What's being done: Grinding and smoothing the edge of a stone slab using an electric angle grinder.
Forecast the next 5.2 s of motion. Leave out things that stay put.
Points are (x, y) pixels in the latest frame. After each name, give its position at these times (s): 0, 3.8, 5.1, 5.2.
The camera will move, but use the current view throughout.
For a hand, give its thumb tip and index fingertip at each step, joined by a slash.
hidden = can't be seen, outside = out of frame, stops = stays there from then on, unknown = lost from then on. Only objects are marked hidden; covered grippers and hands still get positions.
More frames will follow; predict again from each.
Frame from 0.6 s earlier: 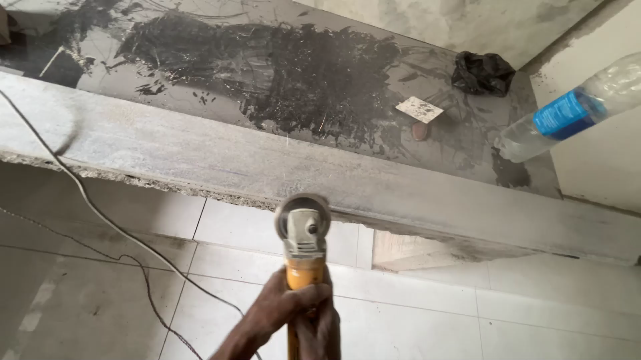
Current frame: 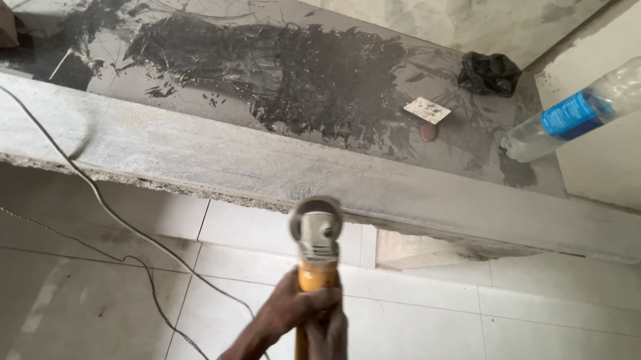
yellow angle grinder: (317, 268) (366, 277) (394, 287) (397, 286)
right hand: (305, 310)/(330, 270) (343, 298)/(367, 277) (385, 305)/(385, 283) (386, 303)/(386, 281)

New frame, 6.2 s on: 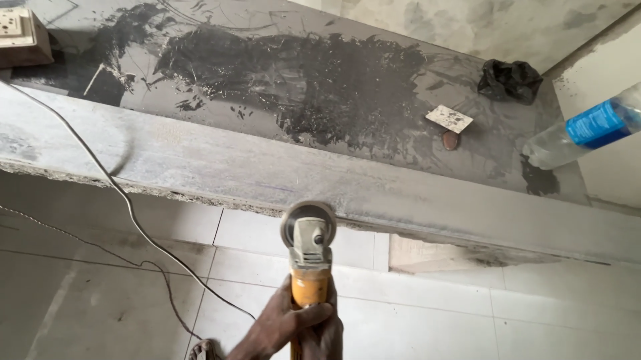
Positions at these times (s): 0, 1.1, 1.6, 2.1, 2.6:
yellow angle grinder: (309, 276) (321, 284) (294, 275) (281, 270) (309, 274)
left hand: (331, 310)/(321, 282) (326, 318)/(323, 288) (307, 311)/(303, 284) (300, 307)/(295, 279) (326, 310)/(320, 286)
right hand: (304, 308)/(329, 272) (276, 306)/(300, 270) (256, 303)/(286, 266) (265, 303)/(298, 267) (292, 303)/(321, 266)

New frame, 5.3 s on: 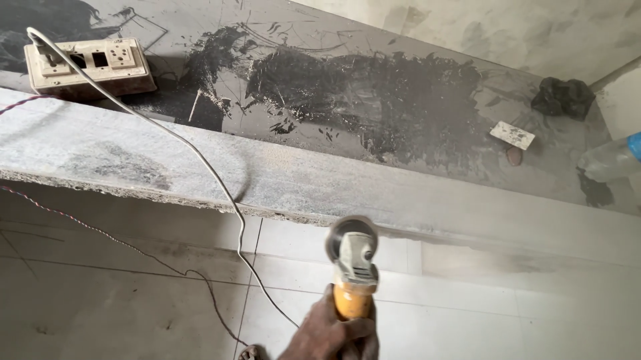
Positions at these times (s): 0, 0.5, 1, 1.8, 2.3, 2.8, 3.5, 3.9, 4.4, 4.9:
yellow angle grinder: (354, 292) (379, 297) (355, 282) (362, 281) (352, 277) (335, 276) (322, 275) (323, 278) (316, 278) (321, 283)
left hand: (364, 325)/(361, 306) (387, 330)/(383, 315) (373, 315)/(358, 288) (373, 308)/(364, 284) (368, 309)/(358, 279) (356, 309)/(341, 281) (344, 306)/(331, 279) (337, 309)/(328, 285) (325, 311)/(318, 284) (332, 314)/(323, 287)

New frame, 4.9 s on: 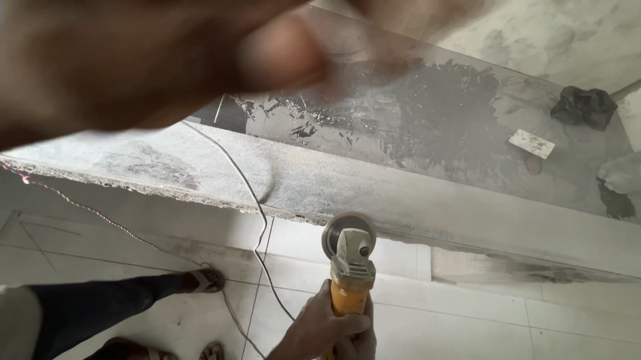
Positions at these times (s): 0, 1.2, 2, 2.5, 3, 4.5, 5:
yellow angle grinder: (350, 288) (360, 307) (374, 294) (394, 293) (432, 305) hidden hidden
cream power socket box: (137, 60) (137, 60) (137, 60) (137, 60) (137, 60) (124, 103) (136, 102)
left hand: (362, 322)/(352, 293) (374, 346)/(361, 315) (391, 328)/(370, 297) (410, 325)/(388, 296) (216, 243)/(209, 235) (128, 131)/(112, 89) unknown
right hand: (329, 314)/(351, 280) (323, 320)/(343, 287) (361, 316)/(371, 290) (381, 315)/(390, 292) (397, 325)/(425, 304) unknown

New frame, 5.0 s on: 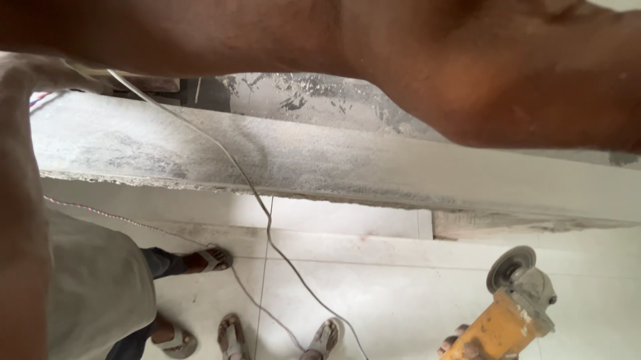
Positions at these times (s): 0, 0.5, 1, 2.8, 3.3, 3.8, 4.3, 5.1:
yellow angle grinder: hidden (520, 325) (535, 312) hidden hidden (355, 235) (311, 253) (314, 239)
cream power socket box: (104, 86) (118, 85) (124, 51) hidden hidden (256, 331) stops

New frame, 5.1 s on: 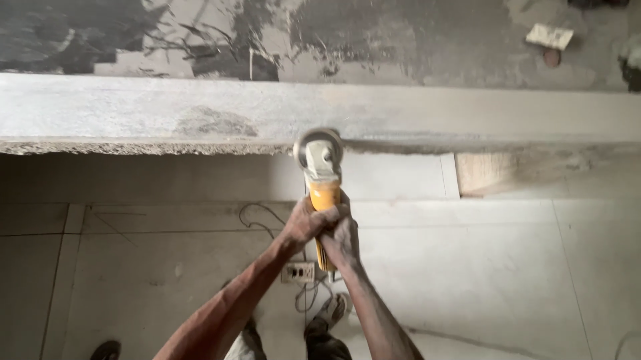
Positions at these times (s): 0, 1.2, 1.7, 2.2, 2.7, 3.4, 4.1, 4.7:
yellow angle grinder: (324, 193) (310, 201) (342, 202) (355, 204) (294, 210) (291, 209) (322, 212) (302, 213)
left hand: (342, 210)/(342, 201) (329, 215)/(328, 206) (358, 219)/(354, 213) (368, 219)/(363, 213) (311, 223)/(310, 215) (304, 224)/(304, 214) (331, 229)/(330, 214) (315, 227)/(314, 215)
right hand: (317, 222)/(334, 197) (308, 222)/(322, 197) (334, 221)/(348, 204) (346, 220)/(359, 205) (293, 231)/(304, 208) (288, 234)/(299, 208) (314, 234)/(331, 214) (297, 236)/(312, 211)

